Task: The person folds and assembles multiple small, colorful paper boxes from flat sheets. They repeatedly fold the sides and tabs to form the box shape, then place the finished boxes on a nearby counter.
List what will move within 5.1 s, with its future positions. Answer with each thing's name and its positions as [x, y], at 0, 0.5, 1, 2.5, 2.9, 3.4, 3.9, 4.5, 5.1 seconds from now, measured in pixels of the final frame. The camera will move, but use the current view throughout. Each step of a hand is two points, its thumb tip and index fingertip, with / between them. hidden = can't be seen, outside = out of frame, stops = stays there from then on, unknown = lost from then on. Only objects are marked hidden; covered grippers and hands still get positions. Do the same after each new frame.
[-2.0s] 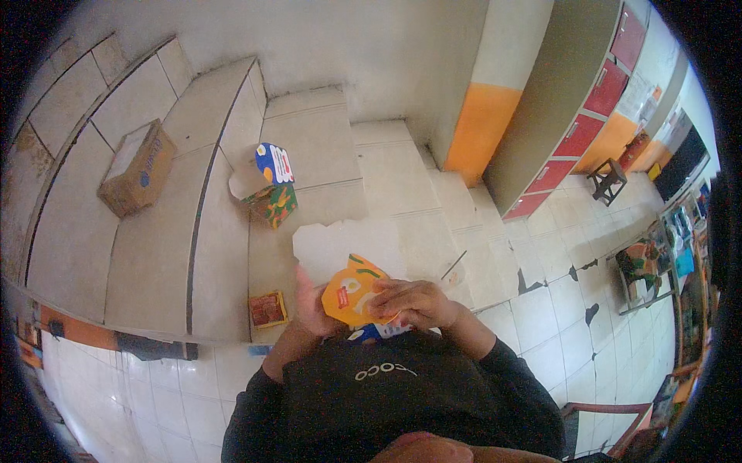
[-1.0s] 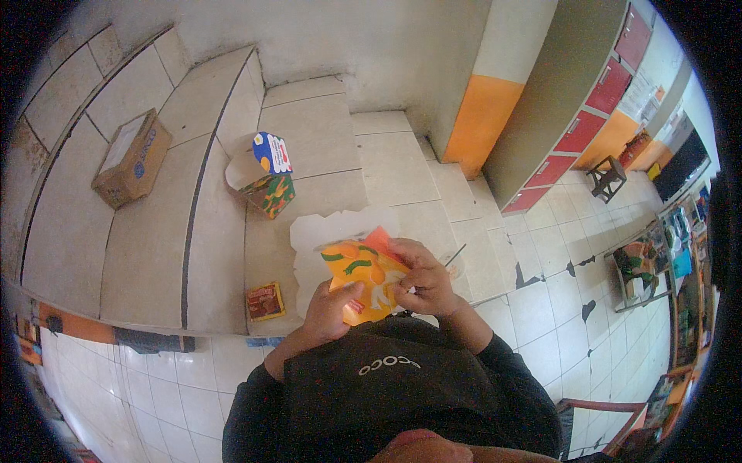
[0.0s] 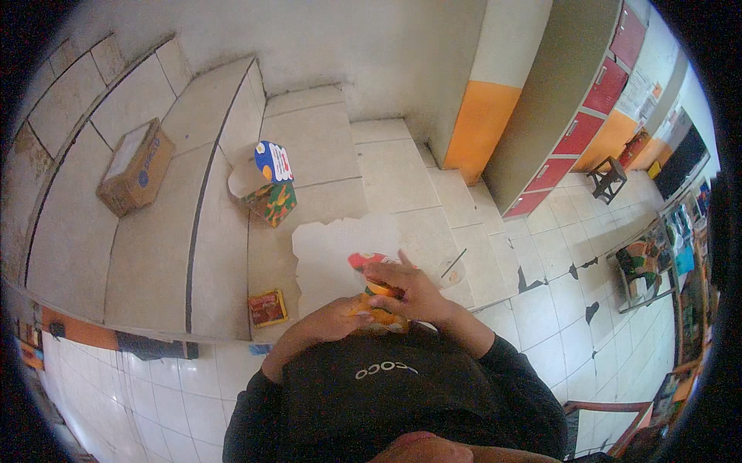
colorful paper food box: [377, 294] [383, 303] [386, 302] [314, 180] [324, 182] stops
colorful paper food box: [339, 255] [339, 255] [339, 255] [339, 255] [339, 255] [339, 255] [395, 269] [396, 266] [436, 211]
left hand: [369, 316]/[378, 301] [378, 312]/[380, 305] [380, 313]/[383, 310] [336, 187]/[337, 170] [355, 233]/[342, 220] [342, 235]/[333, 214] [336, 230]/[326, 215] [334, 216]/[323, 208] [360, 262]/[334, 226]
right hand: [375, 301]/[367, 267] [398, 314]/[377, 304] [409, 311]/[394, 306] [425, 289]/[433, 269] [425, 280]/[430, 263] [408, 273]/[412, 258] [414, 278]/[418, 264] [409, 277]/[415, 261] [395, 262]/[392, 242]

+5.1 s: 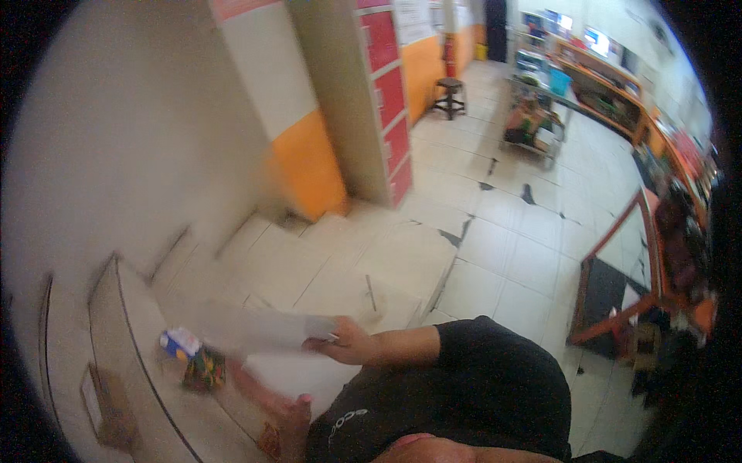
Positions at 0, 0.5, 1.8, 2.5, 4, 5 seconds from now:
colorful paper food box: [264, 329] [276, 315] [275, 324] [309, 282] [229, 317] [269, 336]
left hand: [282, 376]/[245, 365] [270, 371]/[260, 349] [263, 320]/[245, 306] [280, 294]/[251, 278] [249, 351]/[249, 336] [263, 359]/[257, 350]
right hand: [310, 352]/[297, 339] [328, 350]/[298, 316] [296, 342]/[304, 338] [322, 316]/[334, 317] [273, 316]/[257, 314] [284, 336]/[279, 320]

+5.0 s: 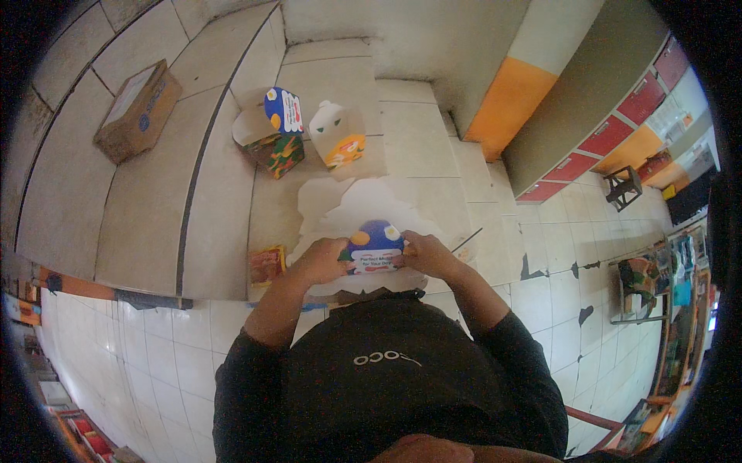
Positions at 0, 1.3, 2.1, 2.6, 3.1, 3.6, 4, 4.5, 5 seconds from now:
colorful paper food box: [369, 241] [385, 236] [357, 248] [359, 239] [360, 237] [365, 253] [360, 248] [378, 224] [368, 244]
left hand: [350, 263]/[349, 248] [321, 254]/[317, 251] [344, 304]/[342, 285] [346, 278]/[320, 250] [342, 273]/[319, 242] [320, 278]/[326, 280] [280, 241]/[289, 237] [366, 275]/[361, 232] [342, 296]/[350, 274]
right hand: [394, 263]/[399, 241] [451, 256]/[423, 242] [399, 293]/[386, 279] [368, 262]/[383, 237] [367, 251]/[379, 214] [426, 210]/[425, 199] [432, 221]/[431, 195] [410, 267]/[408, 247] [416, 281]/[405, 267]

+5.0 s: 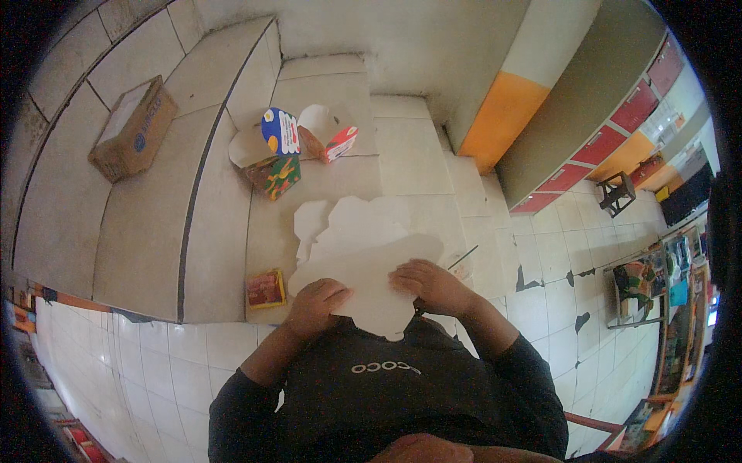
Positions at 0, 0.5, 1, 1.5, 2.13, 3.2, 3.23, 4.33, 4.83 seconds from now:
colorful paper food box: [366, 264] [367, 256] [370, 257] [365, 263] [368, 264] [416, 225] [413, 230] [395, 215] [381, 248]
left hand: [343, 312]/[350, 292] [349, 291]/[336, 271] [359, 280]/[337, 266] [363, 295]/[351, 284] [363, 304]/[354, 284] [366, 269]/[376, 255] [369, 270]/[378, 253] [353, 265]/[361, 238] [370, 273]/[375, 252]
right hand: [412, 298]/[401, 285] [386, 287]/[385, 263] [388, 280]/[402, 250] [393, 280]/[387, 280] [384, 265]/[386, 266] [387, 267]/[388, 220] [387, 267]/[387, 223] [444, 301]/[442, 292] [419, 308]/[423, 296]

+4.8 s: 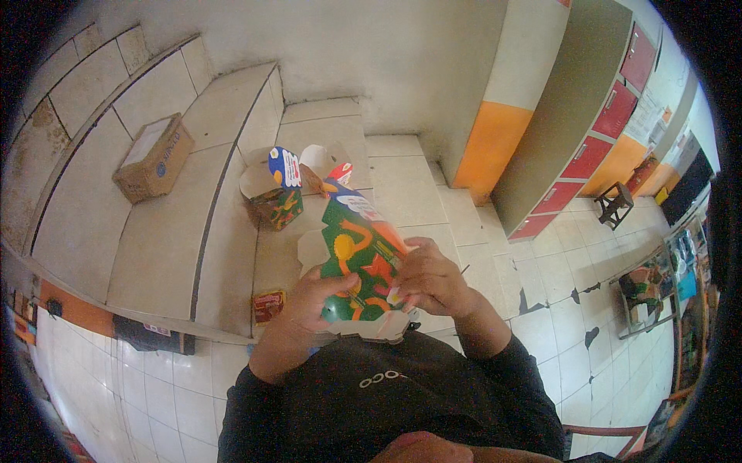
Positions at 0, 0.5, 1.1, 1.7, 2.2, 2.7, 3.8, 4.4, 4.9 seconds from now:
colorful paper food box: [364, 255] [354, 257] [366, 264] [376, 308] [393, 310] [380, 313] [382, 315] [381, 317] [386, 320]
left hand: [356, 275]/[361, 260] [353, 279]/[360, 263] [366, 288]/[366, 264] [374, 332]/[384, 310] [367, 340]/[372, 329] [378, 334]/[376, 327] [382, 339]/[390, 314] [378, 344]/[387, 314] [388, 349]/[396, 321]
right hand: [400, 304]/[402, 294] [387, 286]/[400, 283] [374, 290]/[383, 234] [395, 322]/[376, 307] [425, 299]/[402, 287] [402, 321]/[379, 312] [403, 326]/[396, 313] [401, 334]/[393, 323] [413, 338]/[407, 323]

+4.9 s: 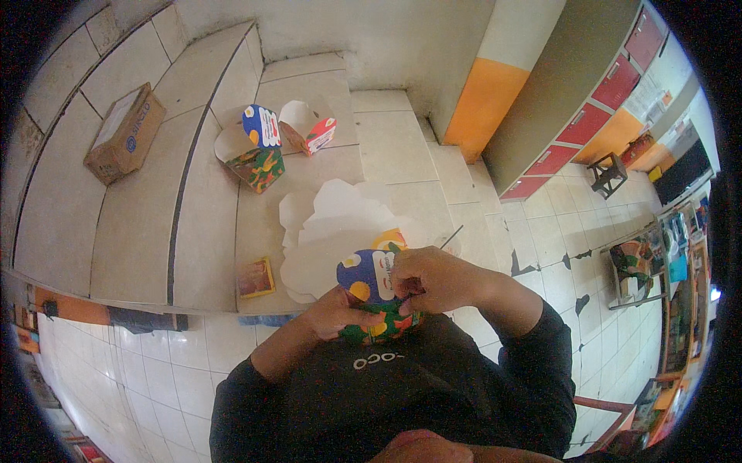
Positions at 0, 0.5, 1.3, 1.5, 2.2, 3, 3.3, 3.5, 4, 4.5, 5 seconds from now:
colorful paper food box: [378, 289] [361, 268] [345, 284] [353, 287] [357, 273] [368, 290] [370, 290] [376, 293] stops
left hand: [380, 322]/[388, 290] [350, 318]/[371, 267] [298, 280]/[339, 252] [341, 281]/[351, 271] [351, 288]/[358, 276] [363, 302]/[369, 275] [370, 307]/[375, 292] [375, 315]/[379, 304] [378, 317]/[381, 300] [374, 313]/[379, 302] [379, 312]/[385, 299]
right hand: [407, 311]/[401, 293] [376, 284]/[380, 213] [380, 308]/[370, 307] [390, 314]/[384, 310] [388, 291]/[398, 291] [371, 287]/[363, 242] [388, 290]/[367, 285] [399, 297]/[377, 294] [407, 299]/[399, 292] [399, 294]/[385, 286] [402, 289]/[397, 277]

